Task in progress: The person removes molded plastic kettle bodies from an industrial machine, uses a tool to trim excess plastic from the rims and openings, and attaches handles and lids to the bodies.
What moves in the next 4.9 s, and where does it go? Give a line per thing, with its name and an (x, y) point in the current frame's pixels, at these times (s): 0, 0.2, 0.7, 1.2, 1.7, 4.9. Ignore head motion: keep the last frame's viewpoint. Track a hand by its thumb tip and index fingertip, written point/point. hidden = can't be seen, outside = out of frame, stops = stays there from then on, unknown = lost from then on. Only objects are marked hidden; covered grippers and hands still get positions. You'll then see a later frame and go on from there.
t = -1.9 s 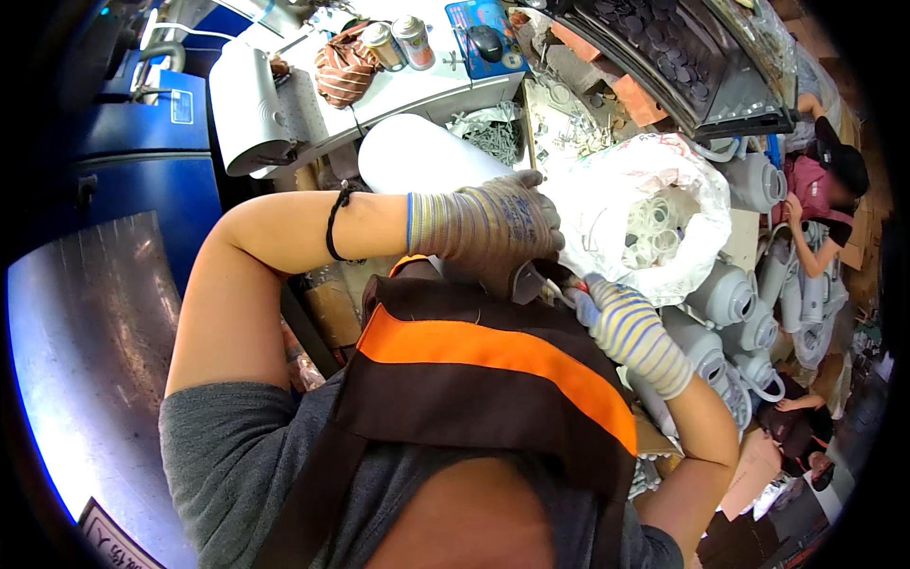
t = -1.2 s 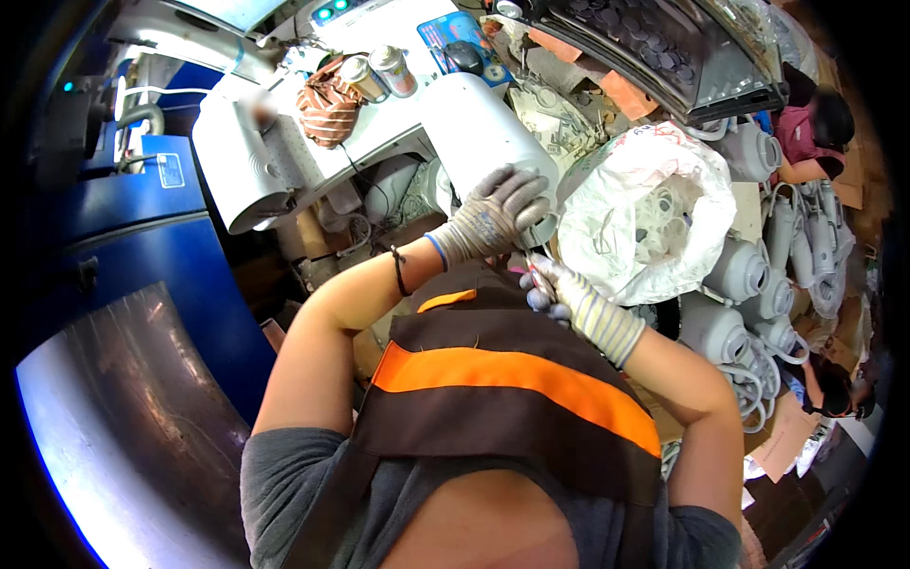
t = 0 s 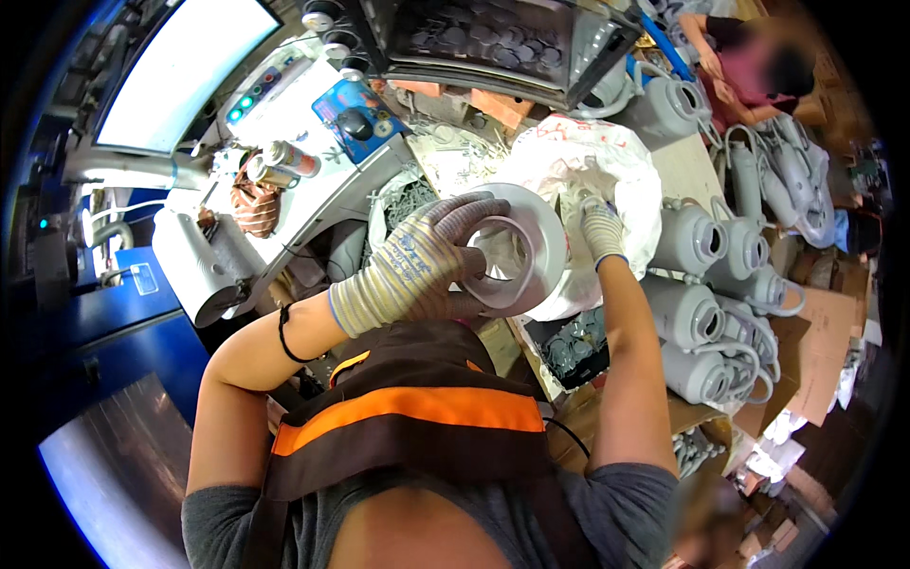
gray plastic kettle body: (512, 249) (525, 257) (525, 248) (501, 235) (366, 219) hidden
thin white sealing ring: hidden (595, 191) (546, 235) (585, 249) (316, 200) hidden
left hand: (477, 302)/(472, 270) (471, 296)/(502, 252) (519, 279)/(530, 264) (550, 299)/(556, 284) (343, 219)/(325, 193) unknown
right hand: (583, 207)/(584, 202) (597, 190)/(600, 191) (562, 245)/(570, 227) (590, 240)/(611, 201) (469, 58)/(477, 56) (424, 330)/(432, 318)

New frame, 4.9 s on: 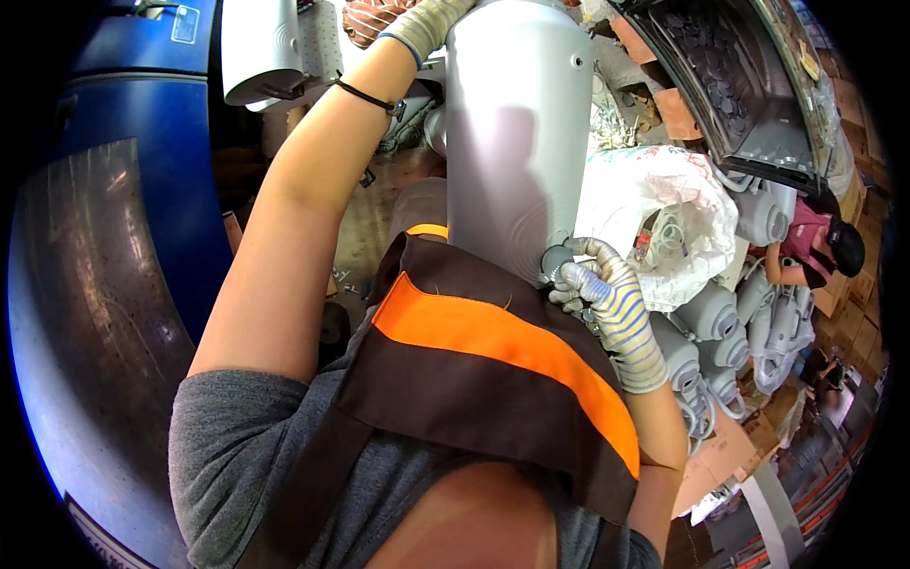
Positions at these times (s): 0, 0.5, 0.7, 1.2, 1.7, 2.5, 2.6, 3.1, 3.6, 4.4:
gray plastic kettle body: hidden hidden hidden (510, 157) (504, 162) (499, 163) (502, 163) (505, 135) (496, 131) (455, 117)
round dark gray cap: (556, 262) (559, 251) (555, 254) (541, 272) (535, 274) (532, 274) (529, 273) (546, 263) (522, 273) (512, 228)
right hand: (574, 257)/(571, 247) (575, 253)/(572, 255) (570, 257)/(571, 258) (553, 265)/(555, 270) (551, 263)/(553, 268) (543, 263)/(548, 266) (539, 259)/(544, 262) (563, 249)/(546, 228) (539, 265)/(536, 229) (513, 237)/(527, 209)

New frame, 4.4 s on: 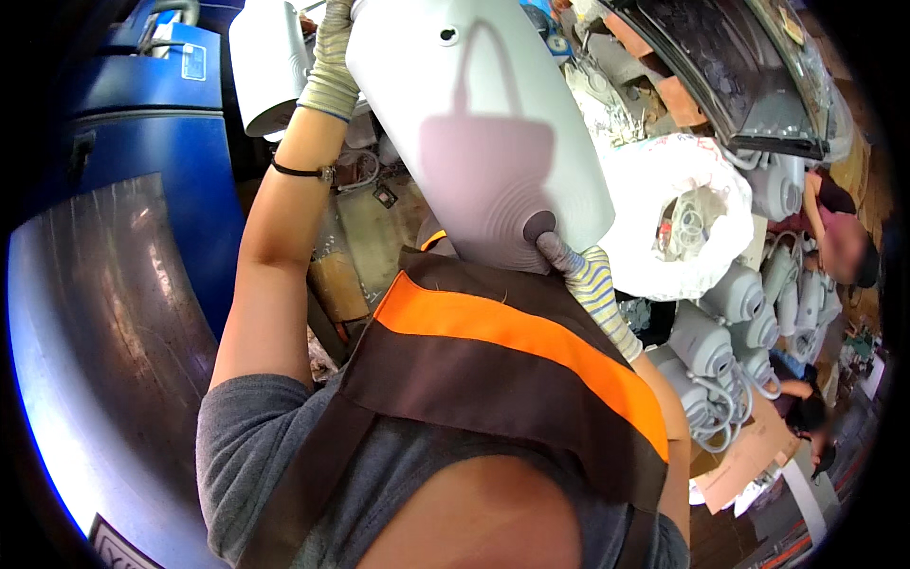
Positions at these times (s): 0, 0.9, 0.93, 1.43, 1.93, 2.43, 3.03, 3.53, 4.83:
gray plastic kettle body: (481, 128) (340, 130) (337, 118) (259, 51) (275, 62) (266, 58) stops
gray plastic kettle body: (270, 65) (243, 81) (234, 79) (247, 259) (308, 282) (319, 259) (498, 264) (693, 358) (721, 338)
left hand: outside (258, 79)/(267, 80) (254, 75)/(262, 74) (277, 318)/(282, 304) (315, 312)/(325, 305) (325, 266)/(340, 258) (443, 73)/(472, 72) (660, 317)/(675, 294) (680, 317)/(712, 291)
right hand: (541, 237)/(551, 210) (521, 166)/(524, 170) (513, 155)/(516, 159) (338, 64)/(349, 56) (349, 97)/(367, 98) (385, 211)/(379, 182) (535, 315)/(552, 290) (637, 459)/(641, 453) (742, 358)/(733, 338)

